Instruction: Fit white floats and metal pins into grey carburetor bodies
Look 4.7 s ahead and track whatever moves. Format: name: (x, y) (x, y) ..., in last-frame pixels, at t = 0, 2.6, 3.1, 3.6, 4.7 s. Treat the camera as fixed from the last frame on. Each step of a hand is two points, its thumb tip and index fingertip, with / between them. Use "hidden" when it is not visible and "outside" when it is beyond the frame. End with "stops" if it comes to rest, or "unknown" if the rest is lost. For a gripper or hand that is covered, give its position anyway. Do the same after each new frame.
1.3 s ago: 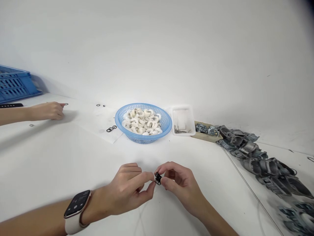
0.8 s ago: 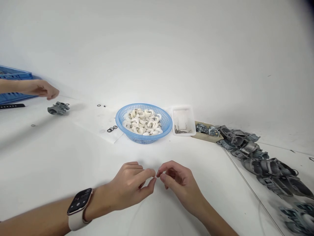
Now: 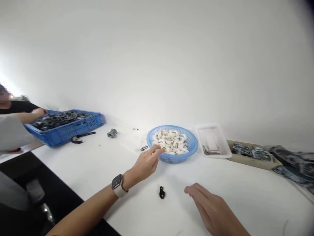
grey carburetor body: (112, 133) (130, 121) (199, 188) (214, 181) (200, 177)
left hand: (154, 155)/(162, 151) (132, 117)/(129, 118) (193, 175)/(192, 173) (209, 165)/(206, 164) (184, 157)/(186, 154)
right hand: (200, 198)/(185, 195) (196, 196)/(188, 198) (209, 213)/(195, 166) (221, 196)/(200, 166) (203, 185)/(202, 163)

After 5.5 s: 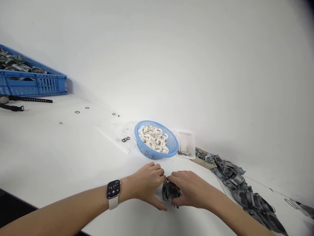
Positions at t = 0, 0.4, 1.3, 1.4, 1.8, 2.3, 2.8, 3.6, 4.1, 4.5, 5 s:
grey carburetor body: (170, 191) (173, 193) (173, 192) (173, 193) (174, 195) (175, 194) (175, 193) (175, 195) (176, 195) (176, 195) (173, 194)
white float: hidden hidden (163, 138) (162, 141) (174, 173) (172, 183) (173, 185) (173, 188) stops
thin metal pin: hidden hidden hidden hidden hidden hidden hidden (188, 175) (185, 184) (183, 186) (182, 186)
left hand: (165, 212)/(161, 185) (167, 208)/(161, 182) (170, 211)/(162, 182) (170, 204)/(161, 181) (173, 178)/(178, 166) (171, 189)/(176, 176) (170, 192)/(177, 179) (172, 194)/(177, 184) (177, 198)/(179, 189) (177, 197)/(180, 189) (175, 197)/(177, 187)
right hand: (173, 202)/(175, 192) (170, 161)/(168, 153) (158, 139)/(159, 137) (160, 140)/(161, 139) (170, 171)/(164, 164) (183, 151)/(183, 149) (177, 149)/(177, 146) (188, 175)/(185, 174) (185, 184)/(183, 182) stops

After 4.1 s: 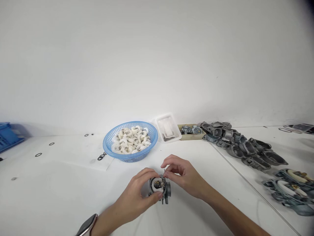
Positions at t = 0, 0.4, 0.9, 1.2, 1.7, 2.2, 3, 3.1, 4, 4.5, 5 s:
left hand: (161, 192)/(162, 181) (161, 191)/(163, 180) (160, 192)/(161, 179) (160, 191)/(162, 180) (161, 191)/(162, 182) (160, 190)/(163, 180) (159, 189)/(161, 179) (159, 189)/(161, 179) (150, 178)/(153, 174) (147, 181)/(149, 170) (143, 178)/(144, 171)
right hand: (164, 172)/(162, 171) (161, 174)/(162, 174) (161, 174)/(162, 174) (161, 173)/(162, 173) (167, 188)/(157, 172) (166, 188)/(158, 174) (166, 187)/(157, 174) (166, 186)/(157, 174) (166, 189)/(156, 174) (167, 188)/(157, 174) (163, 202)/(153, 176)

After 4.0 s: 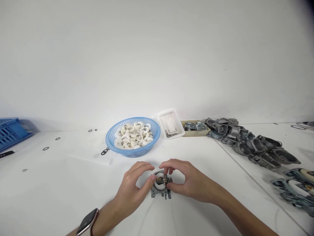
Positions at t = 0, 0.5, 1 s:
left hand: (153, 174)/(155, 170) (149, 176)/(152, 166) (145, 173)/(147, 166)
right hand: (168, 185)/(159, 170) (170, 184)/(160, 170) (166, 197)/(155, 172)

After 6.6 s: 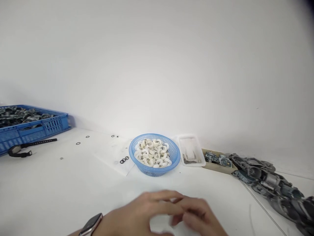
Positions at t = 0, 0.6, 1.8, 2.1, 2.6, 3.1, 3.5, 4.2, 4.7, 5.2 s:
small black plastic part: hidden (144, 219) (154, 207) (154, 207) (153, 208) (153, 210) (154, 212) stops
left hand: (173, 235)/(186, 213) (148, 211)/(152, 202) (147, 209)/(159, 207) (148, 214)/(161, 209) (150, 212)/(160, 209) (152, 220)/(158, 209) (145, 222)/(160, 212) (152, 223)/(161, 213) (153, 220)/(160, 213) (149, 218)/(161, 214)
right hand: (184, 212)/(179, 214) (192, 178)/(188, 191) (172, 207)/(168, 205) (172, 210)/(168, 202) (172, 210)/(167, 204) (172, 211)/(168, 206) (173, 211)/(169, 207) (172, 211)/(169, 212) (171, 213)/(169, 215) (172, 213)/(171, 217)

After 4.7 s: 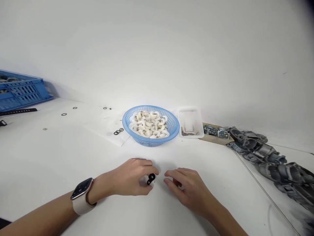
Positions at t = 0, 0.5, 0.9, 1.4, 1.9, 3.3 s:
small black plastic part: (151, 178) (151, 178) (151, 178) (152, 178) (157, 181) (160, 185)
left hand: (149, 184)/(156, 178) (146, 182)/(157, 179) (147, 181)/(157, 179) (147, 180)/(157, 179) (153, 182)/(168, 178) (156, 186)/(164, 173)
right hand: (168, 178)/(166, 180) (168, 178)/(167, 181) (168, 179)/(167, 182) (168, 179)/(167, 184) (165, 185)/(162, 176) (166, 189)/(164, 198)

